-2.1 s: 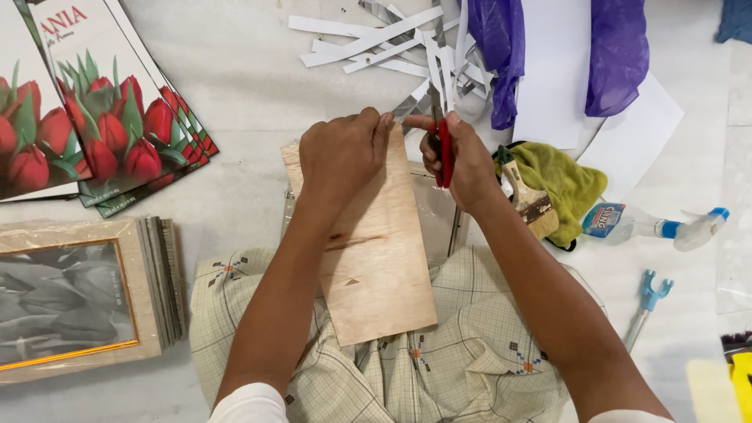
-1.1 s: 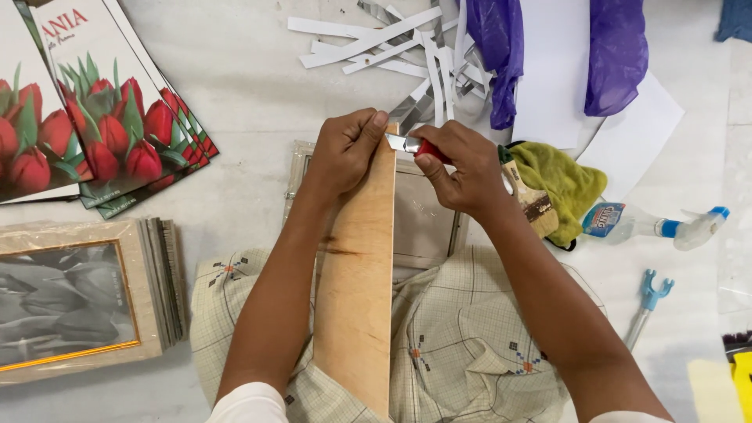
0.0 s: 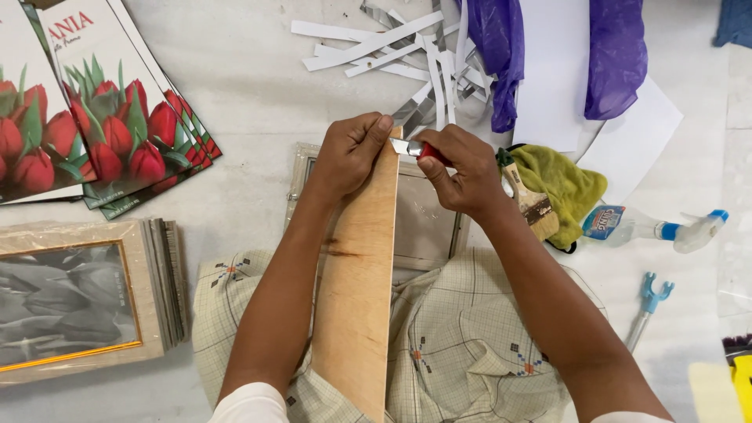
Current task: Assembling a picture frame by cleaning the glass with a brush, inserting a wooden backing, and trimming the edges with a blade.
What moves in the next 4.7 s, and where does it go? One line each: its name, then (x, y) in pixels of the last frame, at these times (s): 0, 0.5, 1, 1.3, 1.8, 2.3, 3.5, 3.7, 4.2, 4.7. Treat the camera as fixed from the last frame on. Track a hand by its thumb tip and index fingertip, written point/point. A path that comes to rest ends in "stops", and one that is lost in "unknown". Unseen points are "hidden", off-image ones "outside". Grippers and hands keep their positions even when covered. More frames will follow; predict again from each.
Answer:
red utility knife: (424, 150) (423, 153) (451, 123) (438, 150) (417, 158) (422, 154) stops
right hand: (421, 158)/(414, 140) (419, 159)/(409, 137) (457, 121)/(434, 138) (421, 152)/(429, 159) (410, 164)/(420, 154) (417, 159)/(423, 156) (416, 158)/(425, 161) (417, 157)/(425, 159) stops

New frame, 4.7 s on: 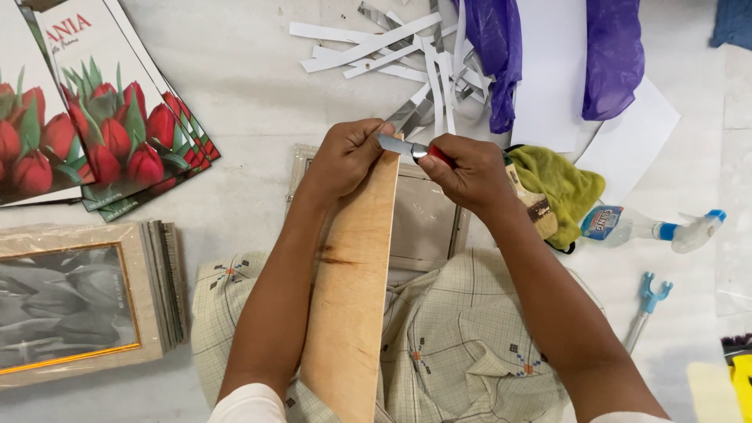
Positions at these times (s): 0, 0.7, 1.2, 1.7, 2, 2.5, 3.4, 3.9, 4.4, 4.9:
plywood backing board: (353, 271) (350, 271) (368, 237) (366, 236) (371, 242) (375, 245) (360, 266) stops
red utility knife: (427, 153) (435, 141) (448, 127) (451, 121) (449, 122) (452, 120) (426, 149) (416, 148) (415, 148) (435, 130)
left hand: (385, 129)/(387, 159) (383, 123)/(374, 161) (377, 110)/(365, 151) (385, 119)/(371, 142) (402, 127)/(383, 146) (412, 131)/(392, 151) (383, 123)/(376, 153) (388, 130)/(380, 158) (387, 130)/(378, 157) (386, 121)/(376, 155)
right hand: (422, 156)/(431, 161) (432, 146)/(439, 151) (425, 146)/(417, 129) (432, 132)/(420, 112) (428, 135)/(423, 132) (429, 132)/(428, 135) (416, 154)/(416, 139) (425, 153)/(411, 128) (421, 155)/(408, 133) (446, 135)/(445, 87)

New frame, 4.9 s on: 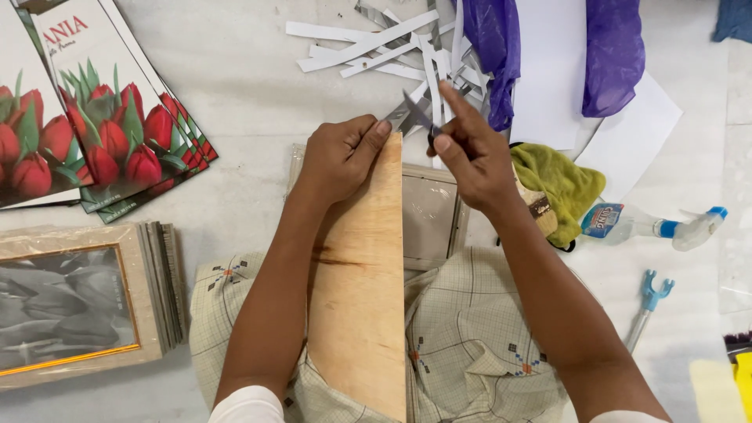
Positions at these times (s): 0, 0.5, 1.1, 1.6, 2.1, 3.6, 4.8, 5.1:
plywood backing board: (358, 269) (354, 271) (350, 274) (350, 275) (351, 276) (386, 198) (379, 190) (376, 177)
red utility knife: (431, 132) (421, 161) (422, 161) (424, 162) (427, 158) hidden (478, 135) (478, 135)
left hand: (382, 123)/(373, 158) (376, 124)/(372, 162) (380, 127)/(373, 165) (382, 130)/(372, 167) (383, 130)/(377, 168) (293, 125)/(287, 170) (272, 181)/(271, 169) (269, 173)/(269, 161)
right hand: (442, 137)/(440, 89) (415, 167)/(414, 144) (417, 164)/(414, 153) (420, 163)/(415, 154) (423, 160)/(419, 153) (459, 163)/(462, 160) (469, 186)/(464, 192) (458, 189)/(461, 187)

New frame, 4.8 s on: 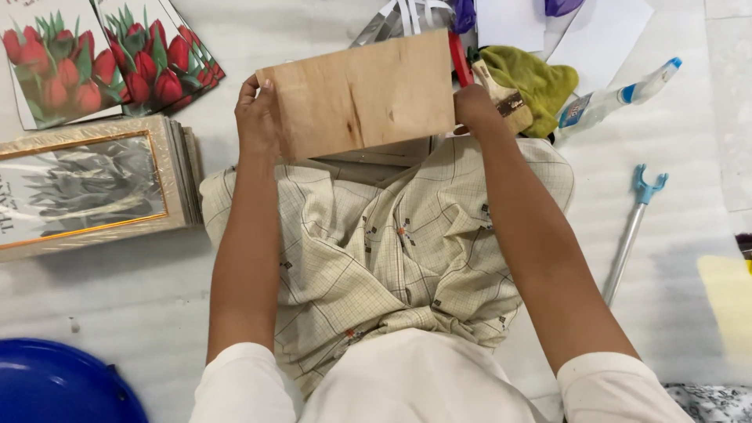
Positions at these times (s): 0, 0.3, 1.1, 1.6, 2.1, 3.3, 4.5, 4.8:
plywood backing board: (361, 96) (359, 88) (340, 76) (295, 85) (314, 112) (331, 114) (340, 112) (345, 112)
red utility knife: (459, 59) (459, 59) (446, 45) (453, 67) stops
beige picture frame: (374, 159) (374, 159) (374, 159) (374, 159) (405, 103) (356, 106) (350, 107) (346, 108)
left hand: (268, 84)/(267, 76) (267, 80)/(267, 74) (246, 78)/(248, 73) (199, 76)/(197, 68) (235, 86)/(237, 81) (276, 102)/(250, 88) (289, 113)/(257, 89) (294, 112)/(267, 90)
right hand: (450, 104)/(448, 112) (448, 120)/(454, 122) (452, 41)/(442, 48) (417, 108)/(444, 84) (424, 120)/(443, 93) (419, 112)/(441, 95) (412, 120)/(440, 90) (417, 118)/(435, 96)

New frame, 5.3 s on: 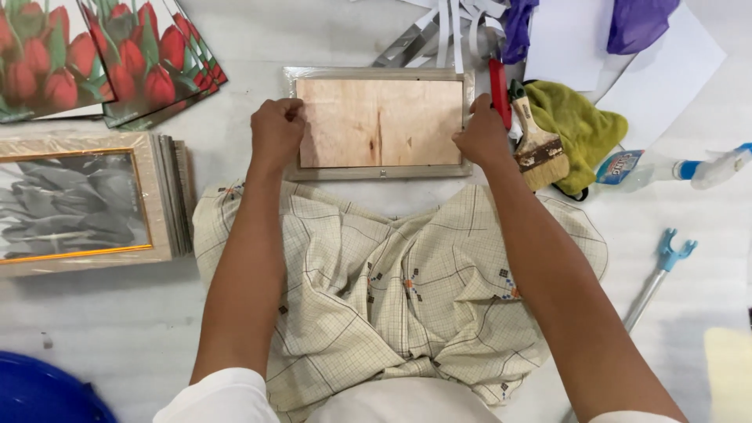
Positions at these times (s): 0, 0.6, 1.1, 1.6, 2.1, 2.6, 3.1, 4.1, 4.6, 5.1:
plywood backing board: (380, 123) (383, 116) (382, 118) (384, 121) (377, 117) (379, 110) (377, 114) (377, 121) (386, 116) (376, 87)
beige picture frame: (380, 123) (382, 117) (382, 119) (384, 120) (377, 117) (379, 111) (377, 116) (379, 122) (386, 117) (376, 89)
left hand: (299, 121)/(300, 106) (309, 153)/(294, 109) (317, 143)/(302, 112) (344, 134)/(320, 96) (334, 146)/(297, 95) (339, 160)/(320, 111) (341, 167)/(317, 117) (310, 120)/(291, 126) (304, 105)/(295, 115) (272, 90)/(276, 106)
right hand: (456, 136)/(473, 112) (455, 132)/(474, 110) (455, 131)/(463, 93) (437, 133)/(451, 96) (434, 146)/(454, 96) (437, 150)/(434, 114) (430, 164)/(433, 123) (455, 123)/(478, 123) (460, 121)/(474, 129) (475, 110)/(489, 68)

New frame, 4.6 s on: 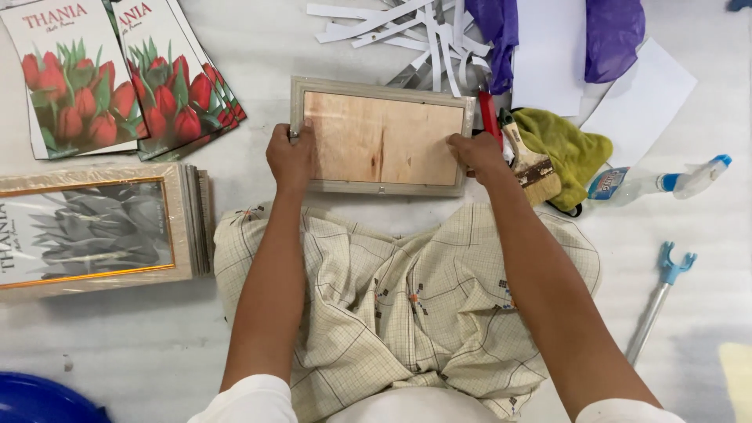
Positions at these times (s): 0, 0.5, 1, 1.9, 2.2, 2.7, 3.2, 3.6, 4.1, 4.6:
plywood backing board: (383, 140) (373, 113) (379, 105) outside (311, 0) (318, 3) (288, 0) stops
beige picture frame: (383, 140) (373, 113) (379, 105) outside (311, 0) (318, 3) (288, 0) stops
beige picture frame with gold trim and grey tulip print: (76, 231) (76, 231) (76, 231) (76, 231) (76, 231) (76, 231) (76, 231) (76, 231) (83, 204) (63, 195)
left hand: (308, 125)/(300, 135) (281, 112)/(284, 128) (281, 102)/(282, 118) (252, 69)/(256, 79) (256, 64)/(261, 77) (270, 64)/(275, 76) (303, 80)/(299, 86) (301, 72)/(303, 78) (298, 66)/(304, 73) (295, 65)/(302, 73)
right hand: (449, 139)/(463, 147) (456, 121)/(467, 87) (468, 124)/(472, 90) (393, 30)/outside (379, 30)/(391, 3) (377, 23)/(403, 15) (160, 153)/(169, 131) (174, 157)/(199, 133) (190, 159)/(199, 149) (160, 151)/(169, 139)

